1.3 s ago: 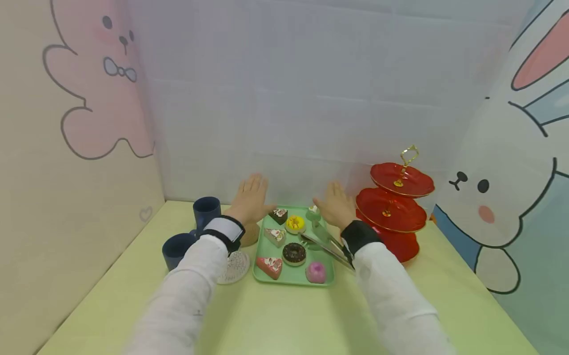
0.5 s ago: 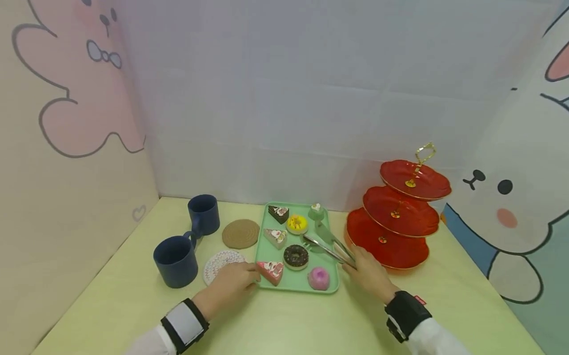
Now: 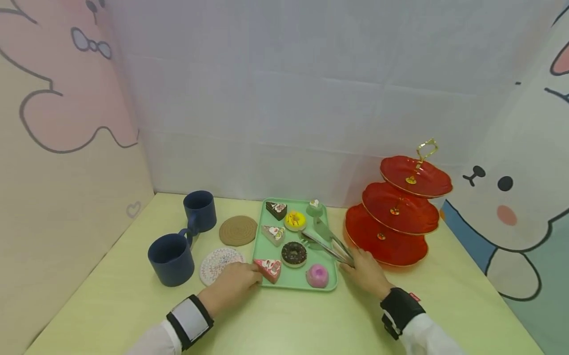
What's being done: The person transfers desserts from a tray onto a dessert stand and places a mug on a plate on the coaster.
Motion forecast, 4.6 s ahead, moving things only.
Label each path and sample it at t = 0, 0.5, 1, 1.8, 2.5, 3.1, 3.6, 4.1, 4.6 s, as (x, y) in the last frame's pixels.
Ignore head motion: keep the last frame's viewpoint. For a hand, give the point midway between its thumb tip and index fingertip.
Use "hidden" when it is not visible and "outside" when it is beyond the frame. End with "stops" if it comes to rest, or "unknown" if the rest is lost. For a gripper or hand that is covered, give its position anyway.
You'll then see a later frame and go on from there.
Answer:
metal tongs: (331, 246) (330, 243) (331, 243) (318, 254) (316, 253) (326, 245) (353, 243) (377, 245) (400, 250)
chocolate donut: (294, 253) (294, 253) (294, 253) (294, 253) (293, 253) (302, 241) (329, 236) (354, 237) (375, 239)
right hand: (342, 258) (342, 256) (346, 254) (335, 261) (334, 260) (344, 252) (372, 255) (397, 255) (419, 260)

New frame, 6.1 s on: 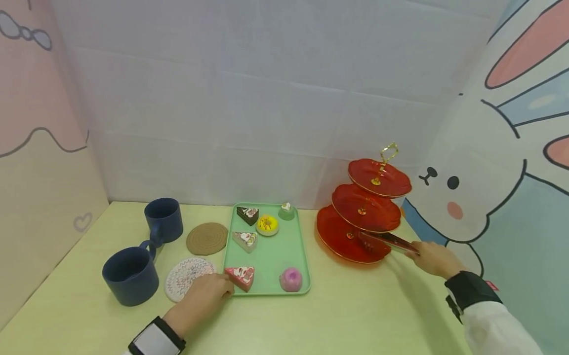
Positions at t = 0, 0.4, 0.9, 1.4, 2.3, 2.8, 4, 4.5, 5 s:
metal tongs: (389, 242) (386, 238) (385, 239) (387, 241) (392, 241) (395, 248) (315, 237) (295, 229) (289, 229)
right hand: (406, 255) (402, 251) (401, 253) (402, 254) (409, 255) (415, 266) (331, 251) (310, 240) (304, 241)

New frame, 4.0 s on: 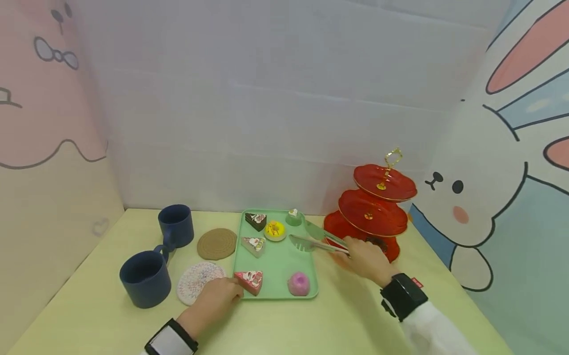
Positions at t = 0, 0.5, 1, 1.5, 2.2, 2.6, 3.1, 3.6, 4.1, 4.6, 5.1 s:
metal tongs: (322, 241) (302, 233) (296, 233) (294, 233) (306, 231) (328, 234) (349, 238) (367, 244) (380, 249) stops
yellow donut: (275, 230) (275, 230) (275, 230) (275, 229) (285, 226) (306, 226) (327, 227) (345, 234) (355, 242) stops
right hand: (338, 255) (317, 244) (312, 245) (310, 245) (322, 246) (345, 251) (365, 254) (385, 262) (397, 264) stops

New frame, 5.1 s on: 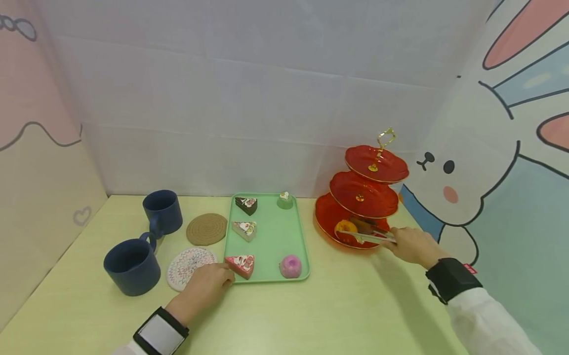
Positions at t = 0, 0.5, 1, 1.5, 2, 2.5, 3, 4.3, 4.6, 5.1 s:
metal tongs: (369, 234) (371, 234) (378, 233) (369, 242) (332, 250) (289, 258) (277, 262) (279, 256) (285, 242) (309, 222)
pink cake slice: (242, 265) (242, 265) (242, 265) (242, 265) (242, 265) (242, 265) (242, 265) (244, 258) (252, 242) (275, 218)
right hand: (385, 244) (386, 242) (395, 245) (385, 255) (349, 259) (309, 264) (296, 265) (297, 262) (307, 253) (327, 236)

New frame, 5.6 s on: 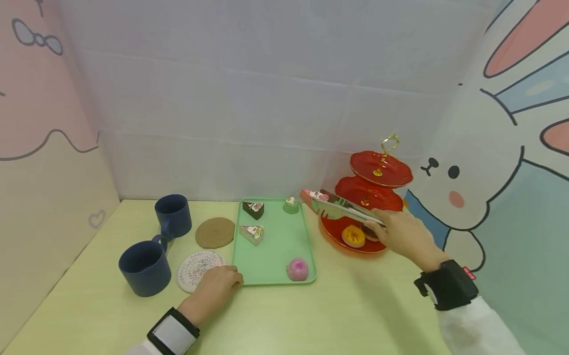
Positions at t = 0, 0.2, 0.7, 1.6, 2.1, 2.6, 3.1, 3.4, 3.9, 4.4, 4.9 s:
metal tongs: (347, 208) (360, 205) (386, 205) (414, 209) (417, 211) (415, 207) (406, 206) stops
pink cake slice: (315, 199) (327, 194) (354, 193) (384, 195) (388, 196) (388, 195) (382, 196) stops
right hand: (364, 224) (378, 220) (404, 222) (430, 227) (433, 227) (429, 226) (422, 223) stops

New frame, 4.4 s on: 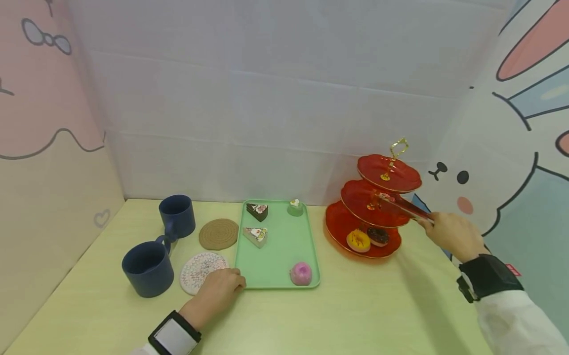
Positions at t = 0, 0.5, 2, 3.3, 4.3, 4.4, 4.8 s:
metal tongs: (407, 208) (411, 208) (349, 230) (268, 229) (323, 215) (340, 212) (377, 210)
white cake slice: (256, 236) (256, 236) (256, 236) (255, 234) (297, 213) (312, 210) (345, 207)
right hand: (423, 227) (426, 227) (372, 246) (286, 234) (343, 224) (359, 221) (397, 223)

